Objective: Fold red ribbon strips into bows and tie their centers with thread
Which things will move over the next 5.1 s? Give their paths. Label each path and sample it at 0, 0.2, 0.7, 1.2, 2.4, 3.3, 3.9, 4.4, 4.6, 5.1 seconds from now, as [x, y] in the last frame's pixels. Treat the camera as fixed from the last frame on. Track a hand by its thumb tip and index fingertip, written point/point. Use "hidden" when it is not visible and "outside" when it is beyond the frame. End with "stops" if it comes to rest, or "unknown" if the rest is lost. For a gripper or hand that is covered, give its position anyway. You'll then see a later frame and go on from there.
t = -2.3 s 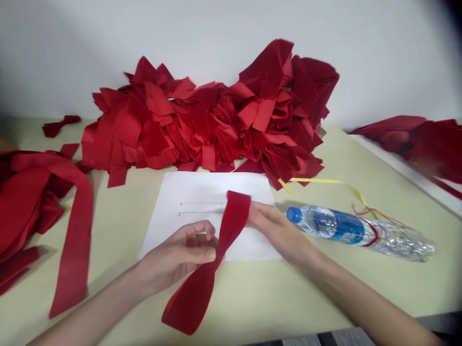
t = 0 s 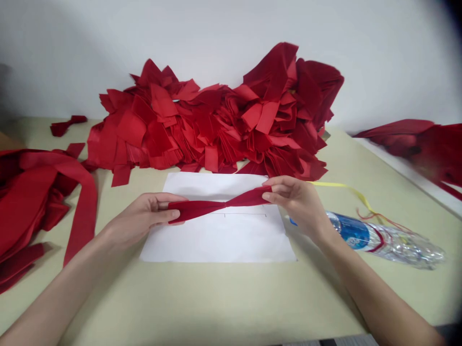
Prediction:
red ribbon bow: [226, 204] [228, 201] [227, 200] [228, 198] [226, 198] [231, 191] [226, 192] [229, 195] stops
left hand: [183, 212]/[189, 199] [182, 205]/[183, 195] [189, 207]/[196, 204] [189, 209]/[197, 196] [187, 198]/[187, 190] [181, 195]/[178, 192] [229, 197]/[227, 182] [232, 200]/[236, 198] [233, 197]/[234, 198] [233, 192]/[229, 206]
right hand: [262, 193]/[263, 187] [262, 194]/[262, 185] [263, 195]/[260, 188] [267, 193]/[260, 196] [261, 199]/[258, 188] [268, 182]/[268, 181] [263, 184]/[262, 182] stops

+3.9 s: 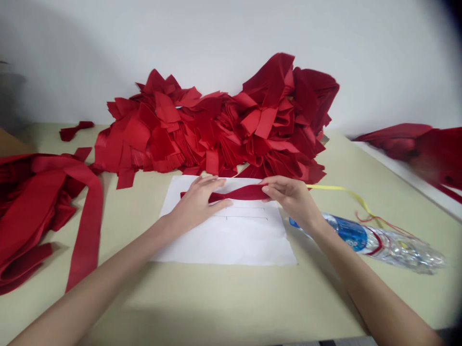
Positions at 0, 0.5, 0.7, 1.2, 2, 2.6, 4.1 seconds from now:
left hand: [228, 200]/[226, 185] [231, 202]/[235, 201] [232, 199]/[234, 201] [232, 195]/[229, 208] [231, 200]/[231, 198] [193, 199]/[196, 195] [194, 202]/[192, 195]
right hand: [261, 187]/[260, 185] [263, 187]/[264, 186] [262, 187]/[263, 186] [263, 188]/[263, 188] [266, 190]/[265, 190] [266, 199]/[262, 200] [267, 198]/[266, 200]

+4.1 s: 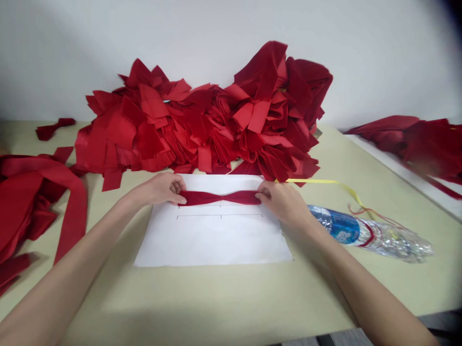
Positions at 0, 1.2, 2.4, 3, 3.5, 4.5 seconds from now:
red ribbon bow: [222, 197] [218, 198] [223, 208] [219, 210] [217, 214] [220, 261]
left hand: [186, 201]/[184, 194] [204, 204]/[205, 206] [220, 210]/[226, 217] [218, 210]/[220, 220] [219, 217]/[223, 224] [218, 254]/[219, 257]
right hand: [262, 194]/[261, 196] [230, 202]/[226, 193] [237, 201]/[226, 195] [223, 218]/[224, 219] [227, 214]/[226, 222] [246, 221]/[243, 224]

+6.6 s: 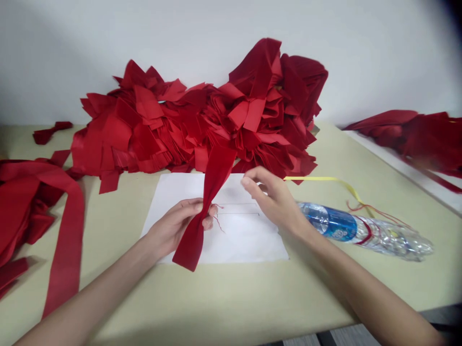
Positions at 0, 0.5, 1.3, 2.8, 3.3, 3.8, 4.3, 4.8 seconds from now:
red ribbon bow: [205, 210] [209, 212] [212, 209] [218, 214] [219, 214] [218, 212] [218, 214] [218, 216]
thin red thread: [219, 211] [221, 214] [230, 205] hidden hidden hidden hidden hidden
left hand: [207, 205]/[212, 211] [210, 206]/[217, 213] [213, 205]/[219, 211] [218, 213]/[223, 212] [219, 213]/[224, 213] [217, 211]/[223, 213] [218, 213]/[217, 219] [220, 217]/[219, 220]
right hand: [242, 183]/[241, 190] [225, 199]/[215, 214] [247, 181]/[244, 186] [220, 213]/[226, 223] stops

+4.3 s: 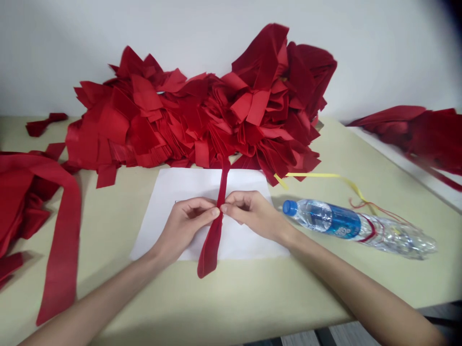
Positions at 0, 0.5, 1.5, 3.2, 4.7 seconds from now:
red ribbon bow: [219, 210] [219, 212] [216, 222] [211, 240] [220, 304]
left hand: [219, 210]/[219, 215] [221, 214]/[220, 217] [218, 221]/[222, 222] [209, 244]/[215, 244] [216, 303]/[220, 298]
right hand: [222, 207]/[227, 216] [221, 209]/[227, 219] [225, 226]/[220, 231] [225, 233]/[222, 235] [224, 251]/[225, 259]

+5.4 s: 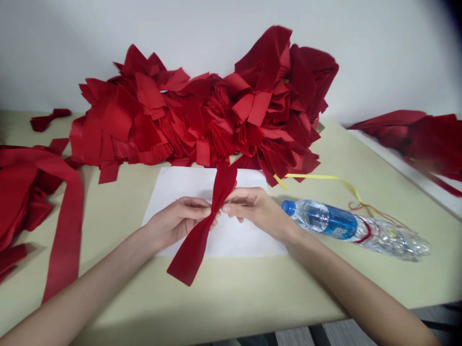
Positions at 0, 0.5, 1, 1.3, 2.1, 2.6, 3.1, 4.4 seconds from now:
red ribbon bow: [214, 213] [213, 211] [216, 217] [222, 270] [217, 238] [213, 227] [216, 224] [215, 221]
left hand: [213, 212]/[216, 214] [212, 208]/[218, 215] [215, 214]/[219, 220] [221, 269]/[217, 271] [219, 234]/[223, 236] [216, 223]/[214, 229] [219, 220]/[217, 232] [217, 216]/[215, 228]
right hand: [222, 208]/[220, 210] [223, 213]/[218, 209] [224, 211]/[220, 214] [220, 252]/[217, 252] [222, 216]/[222, 218] [225, 228]/[216, 215] [216, 233]/[219, 224] [219, 223]/[216, 218]

